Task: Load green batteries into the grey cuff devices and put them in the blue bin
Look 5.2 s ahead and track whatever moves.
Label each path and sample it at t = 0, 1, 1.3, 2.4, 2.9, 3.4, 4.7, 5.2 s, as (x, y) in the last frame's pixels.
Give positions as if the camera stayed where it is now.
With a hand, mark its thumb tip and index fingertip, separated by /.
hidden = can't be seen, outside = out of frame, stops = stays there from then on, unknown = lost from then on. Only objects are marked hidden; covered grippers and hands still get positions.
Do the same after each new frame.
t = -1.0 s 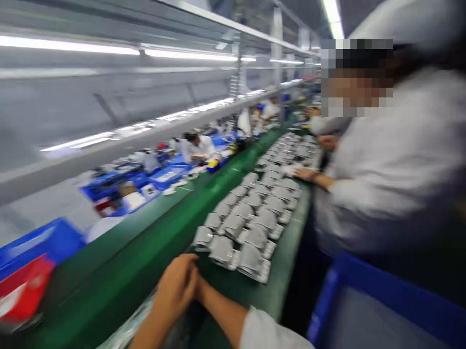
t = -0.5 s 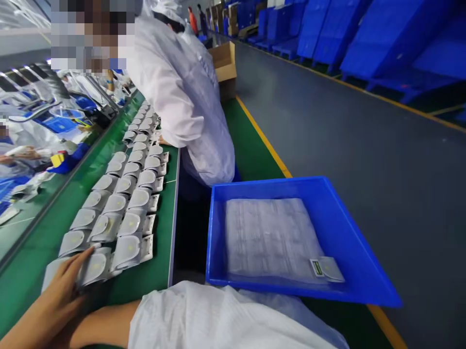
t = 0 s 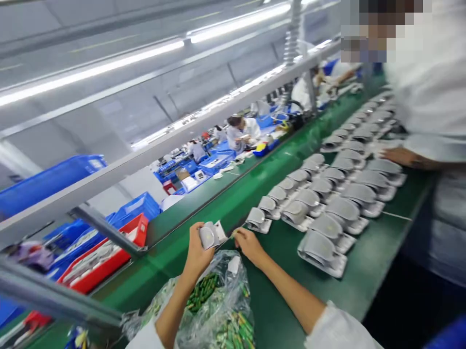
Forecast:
grey cuff device: (211, 235) (218, 250) stops
left hand: (215, 243)/(207, 226) (218, 257)/(218, 241) (217, 255)/(218, 240) (217, 253)/(217, 237) (217, 251)/(217, 237) (217, 253)/(218, 239) stops
right hand: (231, 228)/(233, 237) (225, 242)/(226, 244) (226, 242)/(222, 242) (227, 245)/(229, 248) (225, 245)/(221, 244) (226, 244)/(222, 243) (224, 253)/(223, 253) (224, 255)/(221, 251)

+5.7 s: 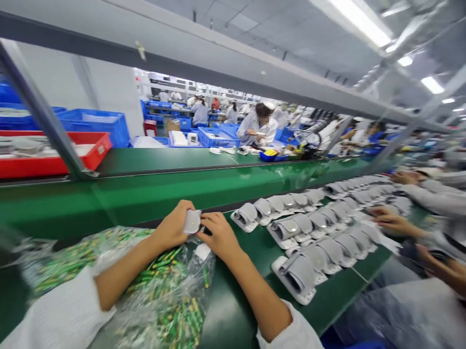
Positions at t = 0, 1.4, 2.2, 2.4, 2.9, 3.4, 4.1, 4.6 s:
grey cuff device: (192, 222) (195, 221) (196, 224) (200, 226) (200, 212) (195, 215) stops
green battery: hidden (206, 219) (206, 227) (210, 227) hidden hidden (200, 225) (199, 224)
green battery: hidden hidden hidden hidden hidden (216, 232) (207, 231) (199, 231)
left hand: (191, 228)/(196, 213) (195, 230)/(194, 213) (193, 233)/(198, 215) (196, 233)/(204, 218) (210, 229)/(222, 230) (191, 220)/(196, 198) (194, 225)/(193, 203) (197, 228)/(195, 204)
right hand: (197, 232)/(196, 224) (201, 230)/(201, 224) (200, 234)/(202, 221) (201, 232)/(209, 220) (208, 221)/(206, 220) (213, 225)/(213, 215) unknown

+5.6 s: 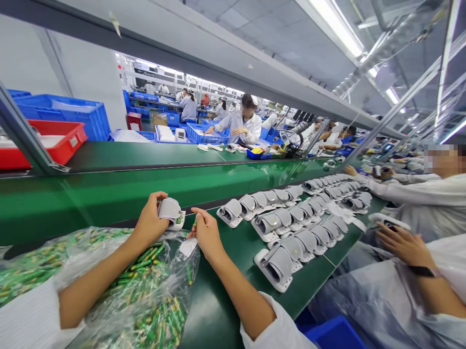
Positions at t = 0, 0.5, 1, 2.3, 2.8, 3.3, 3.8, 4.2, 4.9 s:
grey cuff device: (171, 211) (172, 213) (177, 219) (176, 217) stops
green battery: (180, 219) hidden hidden hidden hidden hidden hidden (184, 224) (186, 227)
green battery: hidden hidden hidden (183, 230) hidden hidden hidden (196, 214) hidden
left hand: (169, 216)/(167, 197) (173, 219)/(170, 199) (179, 227)/(175, 202) (177, 223)/(172, 200) (177, 222)/(172, 200) (177, 226)/(174, 199) (179, 220)/(169, 197) stops
right hand: (195, 212)/(189, 209) (179, 226)/(177, 226) (180, 234)/(180, 229) (177, 235)/(179, 223) (179, 234)/(180, 229) (179, 235)/(180, 222) (181, 230)/(181, 233) (191, 218)/(195, 219) (177, 233)/(177, 230)

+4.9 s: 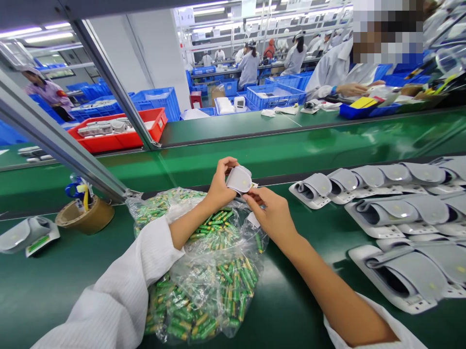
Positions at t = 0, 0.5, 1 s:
grey cuff device: (240, 180) (244, 185) (265, 182)
left hand: (248, 186)/(235, 162) (249, 192)/(238, 163) (254, 187)/(250, 165)
right hand: (245, 197)/(244, 195) (245, 199)/(249, 183) (261, 188)/(259, 185)

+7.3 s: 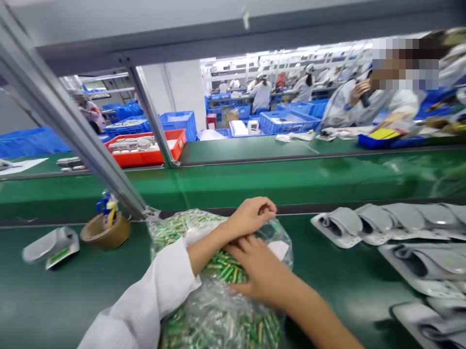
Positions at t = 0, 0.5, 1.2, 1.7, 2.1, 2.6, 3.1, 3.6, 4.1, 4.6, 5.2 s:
grey cuff device: (339, 227) (339, 227) (289, 203) (277, 212) (270, 205) (272, 206) (271, 203) (271, 202) (274, 206) stops
green battery: hidden hidden hidden (294, 207) (286, 211) (287, 211) (288, 211) (290, 211) hidden hidden (285, 208)
left hand: (275, 212)/(274, 211) (305, 204)/(296, 199) (289, 211)/(276, 196) (280, 222)/(267, 203) (279, 218)/(270, 191) (279, 220)/(268, 196) (279, 216)/(265, 194) (280, 213)/(265, 193) (282, 221)/(272, 197) (282, 219)/(273, 197) (282, 215)/(272, 193)

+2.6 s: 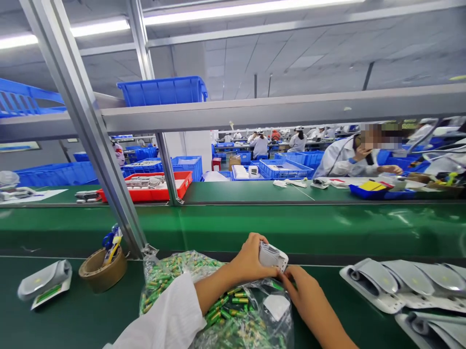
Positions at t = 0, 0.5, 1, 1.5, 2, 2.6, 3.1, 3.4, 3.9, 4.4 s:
green battery: hidden hidden hidden hidden hidden hidden (298, 299) (296, 294) (289, 255) hidden
left hand: (280, 274)/(268, 245) (279, 268)/(265, 242) (281, 266)/(265, 241) (284, 276)/(272, 246) (283, 273)/(273, 246) (283, 268)/(272, 241) stops

